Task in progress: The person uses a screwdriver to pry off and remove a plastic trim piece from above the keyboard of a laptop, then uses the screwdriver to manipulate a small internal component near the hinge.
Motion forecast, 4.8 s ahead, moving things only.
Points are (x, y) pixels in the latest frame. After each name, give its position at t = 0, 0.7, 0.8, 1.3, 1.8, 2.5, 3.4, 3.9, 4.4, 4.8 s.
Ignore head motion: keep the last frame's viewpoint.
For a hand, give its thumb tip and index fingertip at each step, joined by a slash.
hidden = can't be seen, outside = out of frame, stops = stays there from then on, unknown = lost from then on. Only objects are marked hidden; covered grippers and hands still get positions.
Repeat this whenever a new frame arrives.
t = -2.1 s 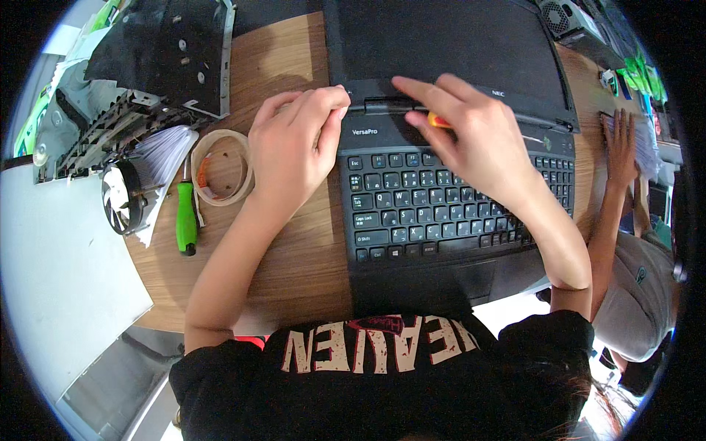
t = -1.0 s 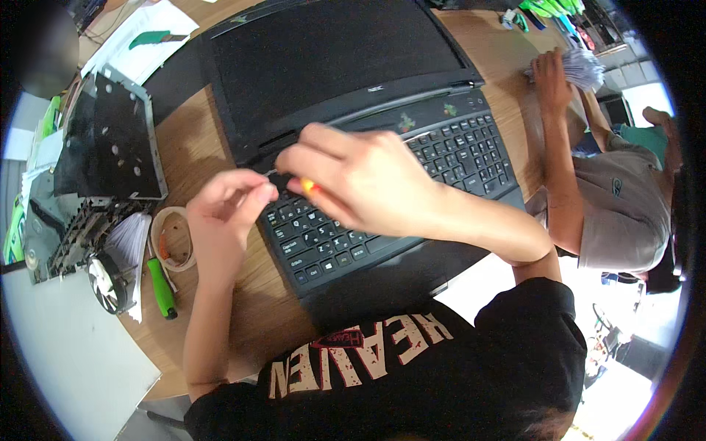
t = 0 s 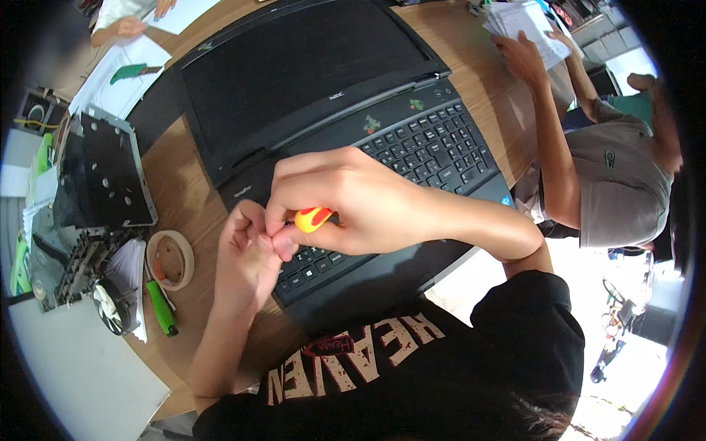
yellow and red screwdriver: (314, 218) (552, 185) (546, 169) (510, 110) (456, 67) (445, 64) (470, 62) (467, 68) (457, 73) (471, 68)
black plastic screen bezel trim: (399, 77) (413, 74) (409, 75) (424, 49) (422, 30) stops
left hand: (268, 233)/(263, 226) (418, 93)/(434, 77) (418, 93)/(433, 77) (414, 55)/(427, 35) (416, 41)/(419, 21) (427, 43)/(423, 30) (433, 40)/(425, 26) stops
right hand: (283, 249)/(282, 228) (523, 173)/(528, 170) (517, 157)/(523, 154) (483, 106)/(488, 99) (437, 72)/(436, 67) (431, 73)/(434, 64) (449, 67)/(448, 60) (444, 71)/(444, 66) (454, 73)/(447, 64) (454, 75)/(449, 62)

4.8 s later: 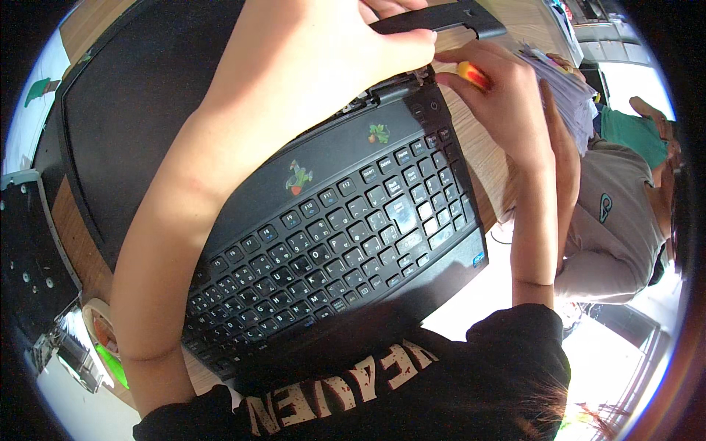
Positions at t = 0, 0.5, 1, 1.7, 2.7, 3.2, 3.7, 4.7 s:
yellow and red screwdriver: (473, 75) (564, 85) (548, 78) (540, 73) (543, 40) (546, 47) (539, 45) (512, 30)
black plastic screen bezel trim: (419, 18) (437, 14) (435, 18) (425, 19) (436, 17) (436, 24) (435, 22) (417, 27)
left hand: (436, 41)/(423, 7) (455, 39)/outside (442, 43)/(424, 4) (442, 42)/(423, 7) (446, 42)/(421, 3) (438, 46)/(425, 17) (438, 48)/(431, 24) (407, 47)/(409, 13)
right hand: (445, 80)/(441, 58) (597, 87)/(586, 70) (574, 74)/(570, 60) (564, 67)/(562, 56) (563, 23)/outside (596, 11)/(544, 5) (584, 17)/(556, 8) (567, 12)/outside

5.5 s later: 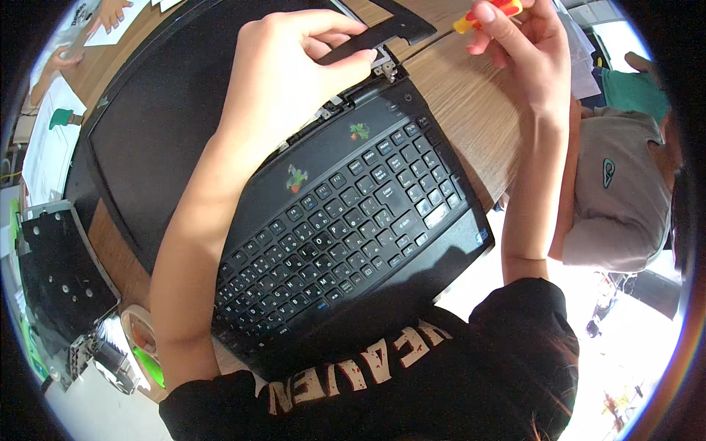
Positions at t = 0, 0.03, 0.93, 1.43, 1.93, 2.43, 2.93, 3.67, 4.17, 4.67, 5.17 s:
yellow and red screwdriver: (468, 22) (467, 22) (480, 40) (448, 25) (494, 38) (478, 31) (483, 31) (462, 3) (473, 1) (627, 91) (111, 342)
black plastic screen bezel trim: (365, 40) (365, 39) (364, 35) (366, 35) (374, 30) (383, 22) (381, 23) (383, 20) (394, 8) (398, 24) outside
left hand: (361, 58)/(359, 29) (364, 58)/(363, 28) (365, 54)/(357, 26) (368, 55)/(363, 29) (375, 49)/(368, 23) (385, 39)/(369, 15) (386, 42)/(378, 25) (388, 39)/(376, 25) (392, 26)/(382, 10) (398, 49)/(384, 29) (413, 42)/(394, 27)
right hand: outside (477, 1)/outside (470, 5)/(466, 15) (460, 18)/(434, 12) (503, 19)/(506, 22) (481, 11)/(487, 17) (488, 12)/(493, 16) outside outside unknown

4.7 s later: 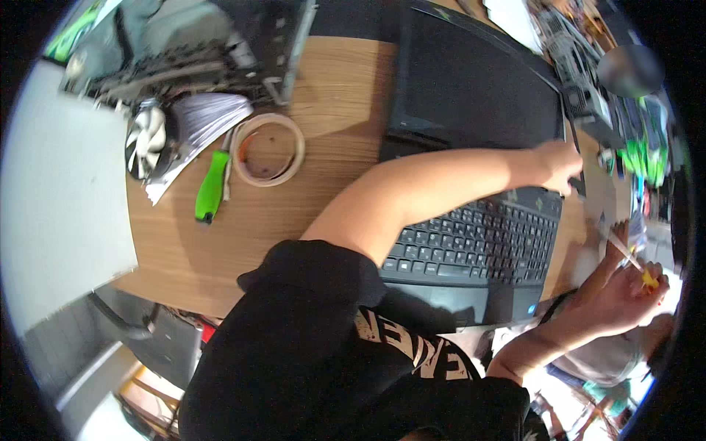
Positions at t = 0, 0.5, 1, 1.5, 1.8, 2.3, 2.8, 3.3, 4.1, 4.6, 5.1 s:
yellow and red screwdriver: (646, 278) (307, 116) (296, 112) (462, 103) (638, 274) (583, 255) (577, 251) (577, 250) (575, 251) stops
black plastic screen bezel trim: (577, 182) (574, 129) (570, 125) (590, 144) (601, 157) (583, 161) (567, 164) (549, 168) (549, 170) (551, 175) (572, 168)
tiny black screw: hidden (246, 146) (247, 146) (310, 115) (587, 191) (563, 200) (561, 203) (561, 202) (561, 203) hidden hidden
left hand: (567, 193)/(568, 177) (580, 199)/(578, 183) (586, 207)/(583, 192) (589, 215)/(586, 200) (590, 170)/(588, 155) (574, 166)/(574, 156) unknown
right hand: (655, 295)/(653, 269) (307, 113)/(315, 100) (292, 104)/(301, 94) (502, 99)/(507, 85) (646, 293)/(645, 274) (589, 260)/(589, 254) (581, 257)/(582, 254) (581, 257)/(582, 254) (578, 257)/(580, 254) (576, 257)/(579, 256) (570, 256)/(576, 255)

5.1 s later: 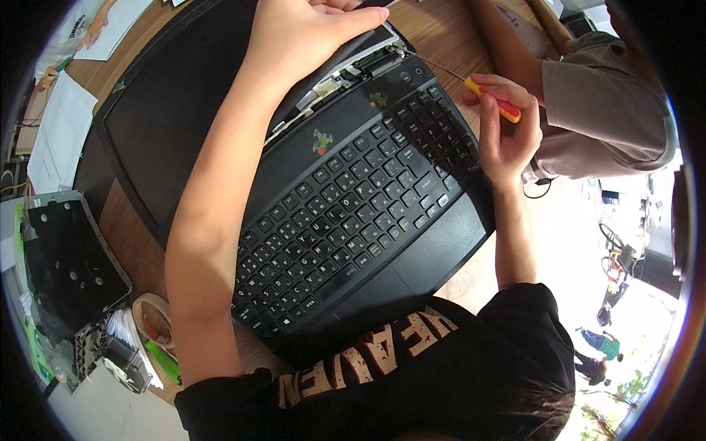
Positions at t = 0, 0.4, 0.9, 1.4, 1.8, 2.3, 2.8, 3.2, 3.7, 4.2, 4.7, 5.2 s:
black plastic screen bezel trim: (367, 4) (375, 9) (379, 41) (378, 43) (372, 40) outside (371, 14) (370, 11) (372, 22) (373, 31) (371, 34) (381, 32)
left hand: (380, 17)/(374, 4) (379, 22)/(371, 11) (379, 55)/(385, 21) (376, 58)/(379, 19) (380, 53)/(388, 36) (363, 23)/(398, 12) (351, 53)/(369, 41) (344, 52)/(364, 43) (352, 59)/(378, 41) (358, 69)/(368, 54) (364, 70)/(373, 52) (371, 68)/(377, 52)

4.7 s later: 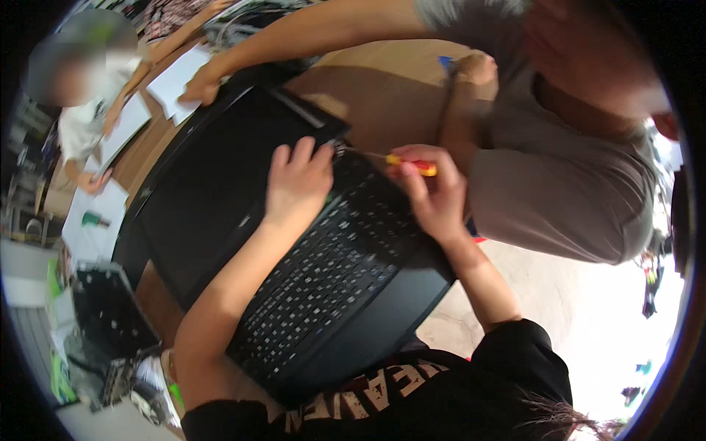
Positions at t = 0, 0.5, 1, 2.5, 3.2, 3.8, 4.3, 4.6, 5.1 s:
yellow and red screwdriver: (398, 162) (409, 158) (407, 156) (370, 168) (377, 159) (388, 139) (392, 135) (396, 135) (398, 137)
black plastic screen bezel trim: (320, 139) (326, 136) (315, 131) (246, 126) hidden hidden hidden hidden hidden
left hand: (320, 171)/(325, 153) (324, 168)/(327, 154) (318, 161)/(323, 145) (250, 111)/(258, 64) (257, 114)/(269, 70) (258, 115)/(271, 72) (259, 116)/(274, 74) (261, 118)/(276, 75) (267, 117)/(279, 78)
right hand: (400, 164)/(404, 157) (405, 162)/(414, 154) (405, 159)/(414, 149) (356, 172)/(359, 158) (367, 160)/(373, 145) (387, 137)/(393, 126) (394, 133)/(398, 120) (398, 132)/(402, 119) (401, 134)/(404, 121)

